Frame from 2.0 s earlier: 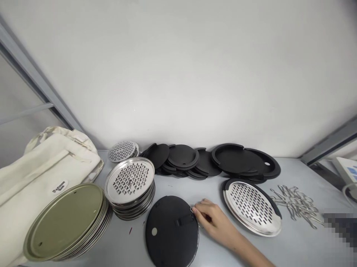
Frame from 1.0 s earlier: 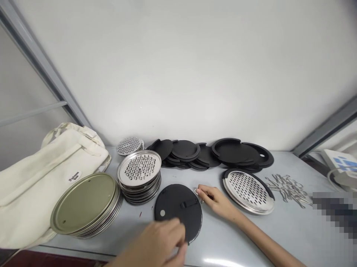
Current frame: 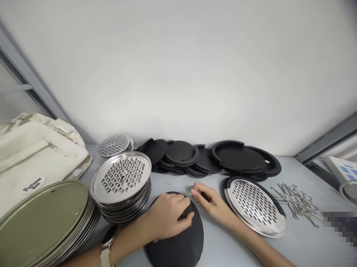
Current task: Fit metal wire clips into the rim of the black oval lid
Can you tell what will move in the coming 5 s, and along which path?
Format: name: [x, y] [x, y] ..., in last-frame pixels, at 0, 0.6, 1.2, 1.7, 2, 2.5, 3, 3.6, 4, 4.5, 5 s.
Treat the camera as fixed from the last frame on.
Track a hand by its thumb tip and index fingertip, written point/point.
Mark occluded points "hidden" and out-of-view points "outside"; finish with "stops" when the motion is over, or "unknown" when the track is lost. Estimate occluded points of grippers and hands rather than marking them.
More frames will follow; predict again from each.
metal wire clip: [191, 194] [189, 198] [190, 200] [193, 201] [194, 202] [191, 201] [193, 202] [191, 202] [192, 203] [192, 206] [193, 217]
left hand: [189, 213]/[184, 212] [190, 214]/[185, 212] [191, 214]/[189, 203] [191, 214]/[189, 209] [191, 214]/[190, 209] [190, 214]/[189, 207] [190, 214]/[190, 208] [190, 215]/[189, 207] [190, 214]/[190, 207] [190, 217]/[187, 211] [190, 232]/[195, 216]
right hand: [192, 191]/[198, 201] [191, 198]/[200, 208] [193, 199]/[201, 212] [195, 204]/[202, 212] [196, 204]/[202, 213] [194, 204]/[202, 214] [196, 205]/[202, 213] [196, 207]/[205, 214] [197, 208]/[208, 215] [196, 211]/[203, 220] [196, 225]/[194, 233]

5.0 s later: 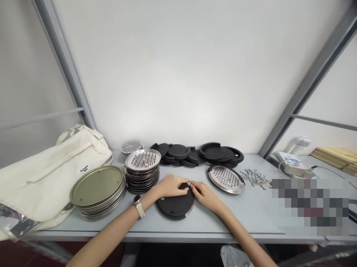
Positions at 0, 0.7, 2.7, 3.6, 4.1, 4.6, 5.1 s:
left hand: [187, 190]/[190, 183] [188, 193]/[191, 188] [205, 200]/[204, 207] [187, 179]/[184, 184] stops
right hand: [191, 186]/[190, 193] [193, 191]/[192, 197] [194, 191]/[192, 196] [193, 191]/[194, 199] stops

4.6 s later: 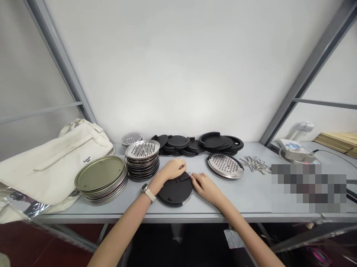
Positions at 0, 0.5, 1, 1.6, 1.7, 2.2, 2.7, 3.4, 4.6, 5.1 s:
metal wire clip: [190, 174] [190, 174] [186, 165] [188, 166] [189, 166] [187, 162] stops
left hand: [185, 166]/[183, 171] [185, 166]/[184, 170] [181, 160]/[185, 160] [182, 161]/[185, 162] [184, 167]/[185, 167] stops
right hand: [191, 177]/[193, 185] [191, 176]/[193, 185] [188, 167]/[193, 169] [190, 167]/[197, 169] [190, 167]/[197, 170] [187, 161]/[192, 167] stops

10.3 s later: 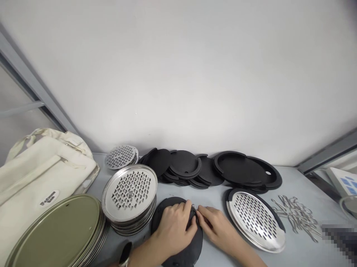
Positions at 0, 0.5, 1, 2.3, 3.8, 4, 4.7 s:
left hand: [191, 217]/[191, 215] [191, 218]/[191, 215] [191, 218]/[190, 216] [192, 217]/[197, 203] [189, 212]/[189, 203] [189, 212]/[188, 210] [191, 219]/[197, 205]
right hand: [198, 214]/[202, 224] [198, 213]/[202, 222] [198, 213]/[203, 224] [198, 214]/[198, 218] [199, 214]/[202, 221] [199, 213]/[201, 220] [200, 218]/[204, 226]

